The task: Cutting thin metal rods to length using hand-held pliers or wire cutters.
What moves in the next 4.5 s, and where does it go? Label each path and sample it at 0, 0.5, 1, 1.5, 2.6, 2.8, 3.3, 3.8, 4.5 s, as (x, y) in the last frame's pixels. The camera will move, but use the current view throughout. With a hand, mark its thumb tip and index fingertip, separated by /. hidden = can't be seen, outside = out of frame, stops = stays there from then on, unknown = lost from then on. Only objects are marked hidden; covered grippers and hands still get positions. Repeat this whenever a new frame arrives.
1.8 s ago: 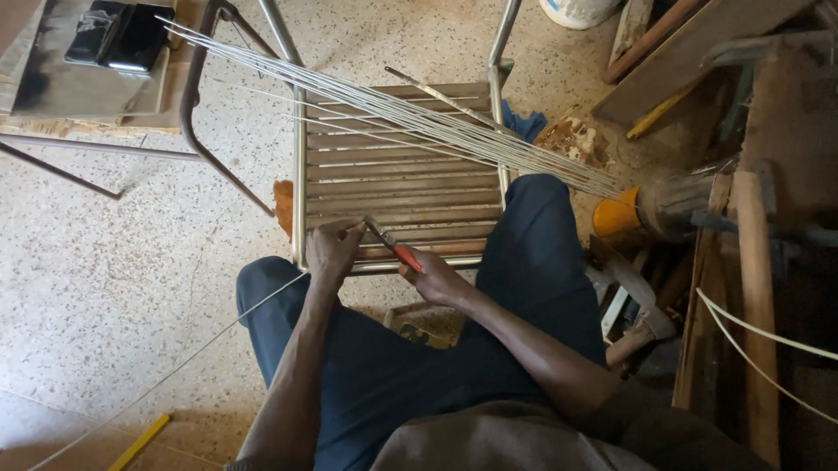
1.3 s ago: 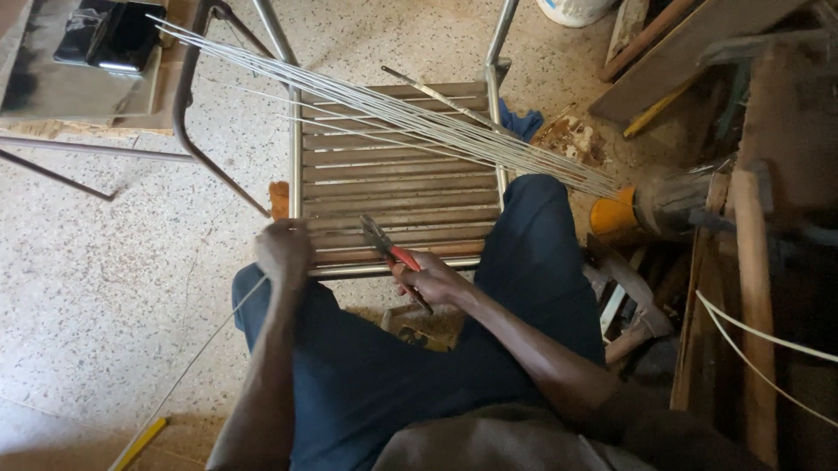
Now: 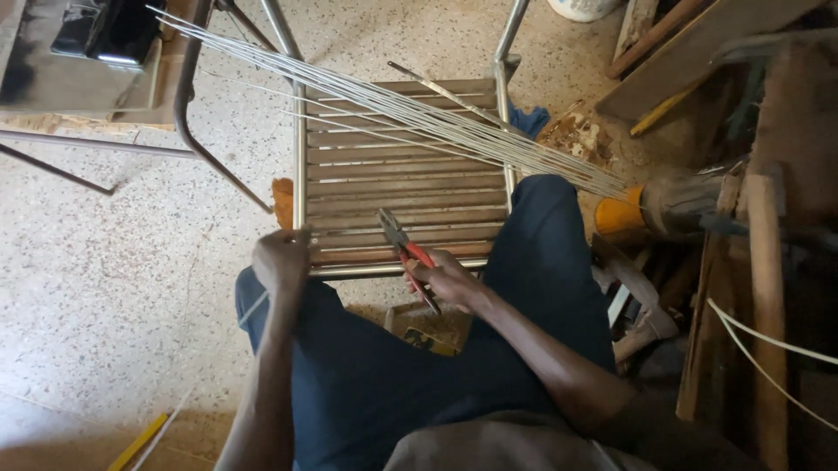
red-handled pliers: (407, 251) (403, 229) (407, 225) (410, 244) (413, 245) (406, 250) stops
long thin white rod: (216, 356) (244, 345) (243, 345) (246, 342) (232, 345) stops
left hand: (308, 231)/(307, 241) (357, 231)/(358, 248) (370, 230)/(369, 233) (369, 225)/(368, 224) (371, 233)/(369, 233) (373, 230)/(370, 230) (370, 231)/(368, 231) (375, 229)/(374, 228) (371, 234)/(369, 233)
right hand: (406, 262)/(402, 257) (410, 252)/(405, 225) (411, 250)/(405, 225) (413, 270)/(408, 244) (421, 275)/(411, 242) (412, 275)/(403, 244) stops

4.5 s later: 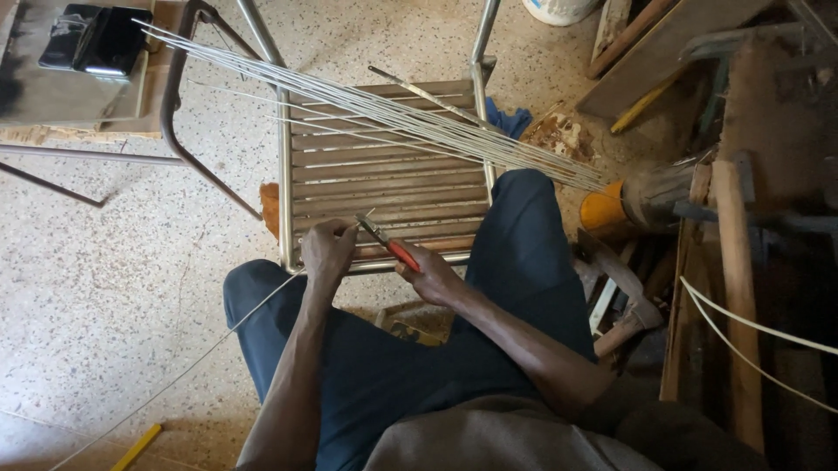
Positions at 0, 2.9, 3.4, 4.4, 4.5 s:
red-handled pliers: (393, 246) (335, 236) (342, 242) (377, 243) (379, 243)
long thin white rod: (224, 339) (187, 334) (203, 318) (215, 341) (211, 339)
right hand: (398, 269)/(387, 244) (348, 261)/(333, 235) (355, 262)/(343, 236) (385, 267)/(375, 247) (389, 266)/(376, 246)

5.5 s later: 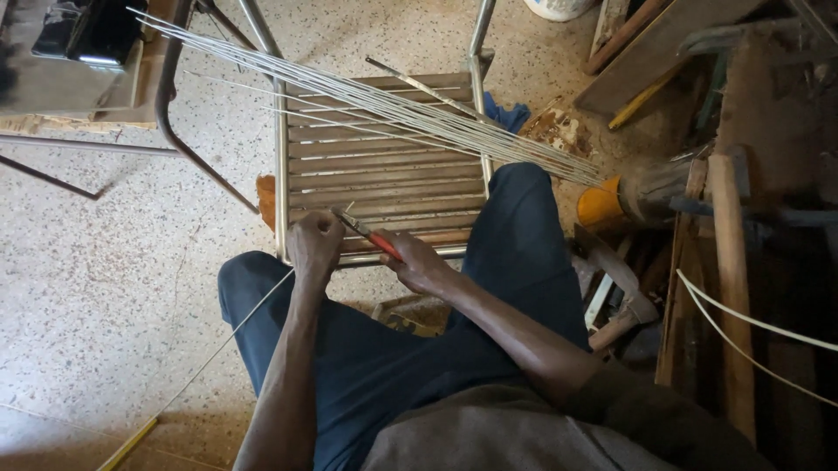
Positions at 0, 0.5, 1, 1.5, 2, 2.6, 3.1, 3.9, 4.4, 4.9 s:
right hand: (378, 259)/(370, 233) (380, 254)/(373, 231) (381, 258)/(370, 235) (378, 256)/(370, 227) (376, 262)/(371, 242) (379, 261)/(374, 248) (379, 251)/(373, 242) (394, 263)/(382, 238) (388, 260)/(382, 233) (387, 251)/(382, 247)

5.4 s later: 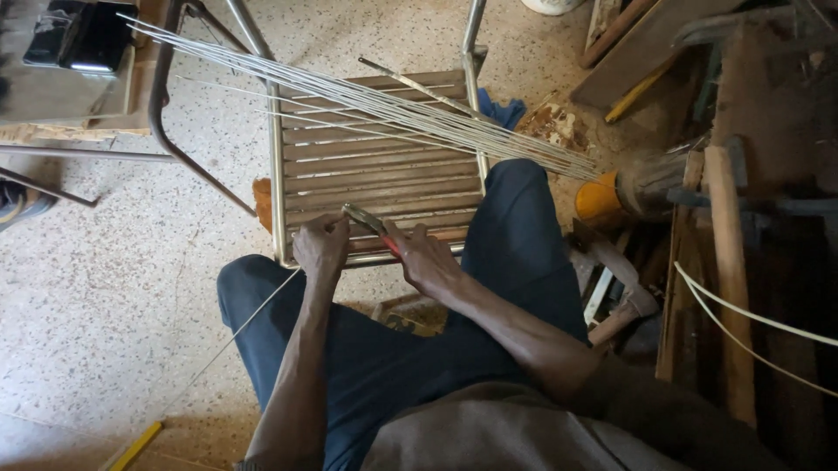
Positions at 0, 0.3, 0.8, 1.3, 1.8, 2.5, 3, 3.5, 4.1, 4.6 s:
long thin white rod: (224, 348) (221, 349) (217, 348) (215, 347) (219, 349) (217, 347) (224, 342) (229, 329) (227, 346) (200, 357)
left hand: (347, 222)/(343, 218) (346, 225)/(342, 221) (344, 228)/(345, 223) (345, 224)/(344, 223) (328, 217)/(330, 222) (334, 217)/(337, 221) (247, 215)/(250, 217) (241, 203)/(244, 209) (345, 236)/(341, 238) (352, 234)/(352, 236)
right hand: (396, 255)/(387, 227) (381, 253)/(379, 251) (395, 254)/(393, 226) (387, 261)/(384, 233) (388, 260)/(384, 237) (383, 267)/(383, 241) (397, 275)/(388, 244) (392, 271)/(388, 245) (389, 263)/(382, 239) (388, 261)/(379, 251)

